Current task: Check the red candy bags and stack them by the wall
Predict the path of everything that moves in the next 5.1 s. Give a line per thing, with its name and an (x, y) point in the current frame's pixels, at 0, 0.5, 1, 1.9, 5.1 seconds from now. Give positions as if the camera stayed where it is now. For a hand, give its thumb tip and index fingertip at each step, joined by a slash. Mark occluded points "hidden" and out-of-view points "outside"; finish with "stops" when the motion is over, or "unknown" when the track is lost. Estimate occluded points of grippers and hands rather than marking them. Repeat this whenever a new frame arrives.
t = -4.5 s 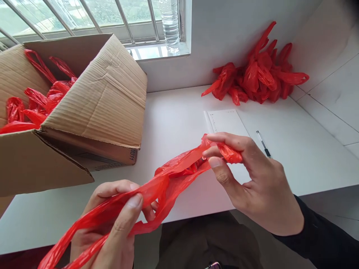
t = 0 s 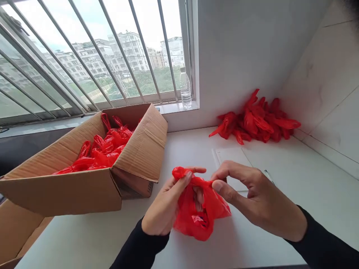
red plastic candy bag: (199, 208) (200, 209) (201, 212) (202, 216) (110, 124)
red plastic candy bag: (226, 125) (226, 125) (226, 125) (226, 125) (218, 124)
left hand: (194, 173)/(203, 183) (190, 191)/(202, 188) (180, 204)/(192, 185) (197, 223)/(200, 201) (183, 176)/(189, 165)
right hand: (213, 187)/(214, 195) (204, 174)/(195, 174) (217, 170)/(217, 182) (212, 219)/(198, 198) (217, 121)/(217, 118)

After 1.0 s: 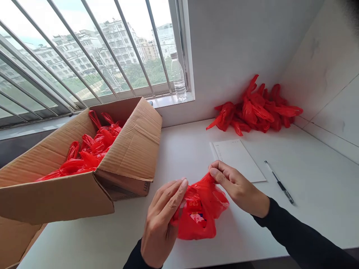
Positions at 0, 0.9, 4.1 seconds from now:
red plastic candy bag: (199, 209) (201, 211) (97, 123)
red plastic candy bag: (224, 117) (224, 117) (215, 116)
left hand: (176, 206)/(186, 186) (196, 220)/(198, 198) (179, 174)/(185, 162)
right hand: (214, 168)/(214, 180) (211, 215)/(196, 195) (213, 113)/(213, 110)

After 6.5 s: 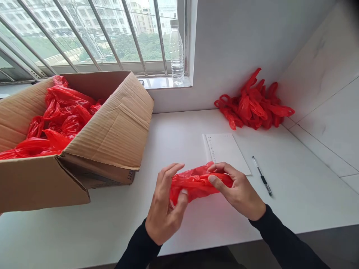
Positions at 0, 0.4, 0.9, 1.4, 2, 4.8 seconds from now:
red plastic candy bag: (197, 185) (202, 182) (200, 187) (196, 200) (190, 208) (197, 205)
left hand: (184, 187)/(185, 168) (161, 185)/(164, 175) (184, 208)/(170, 200) (179, 207)/(165, 216) (170, 211)/(157, 186) (155, 190)/(157, 172)
right hand: (210, 177)/(210, 172) (245, 166)/(246, 161) (207, 205)/(201, 201) (202, 190)/(201, 191) (211, 199)/(198, 199) unknown

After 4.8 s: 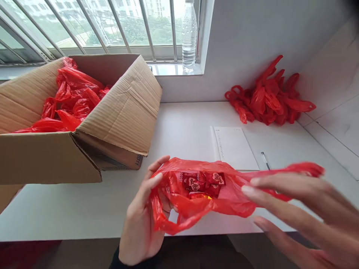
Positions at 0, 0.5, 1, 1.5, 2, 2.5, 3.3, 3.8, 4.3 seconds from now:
red plastic candy bag: (205, 191) (223, 200) (222, 208) (228, 188) (210, 180) (211, 179) (194, 191) (195, 187) (195, 195)
left hand: (163, 173)/(164, 157) (190, 198)/(188, 174) (217, 181)/(226, 187) (217, 183)/(225, 184) (195, 157)/(200, 159) (157, 146)/(167, 151) (192, 153)/(201, 164) (190, 175)/(195, 171) (180, 173)/(192, 165)

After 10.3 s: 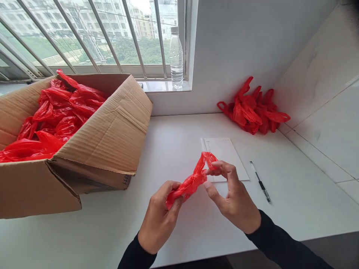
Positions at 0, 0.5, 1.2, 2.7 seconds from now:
red plastic candy bag: (191, 183) (188, 197) (191, 203) (194, 191)
left hand: (183, 193)/(186, 196) (174, 191)/(175, 197) (172, 190)/(171, 184) (165, 182)/(166, 181)
right hand: (210, 183)/(213, 165) (210, 189)/(210, 167) (215, 183)/(215, 187) (234, 171)/(233, 181)

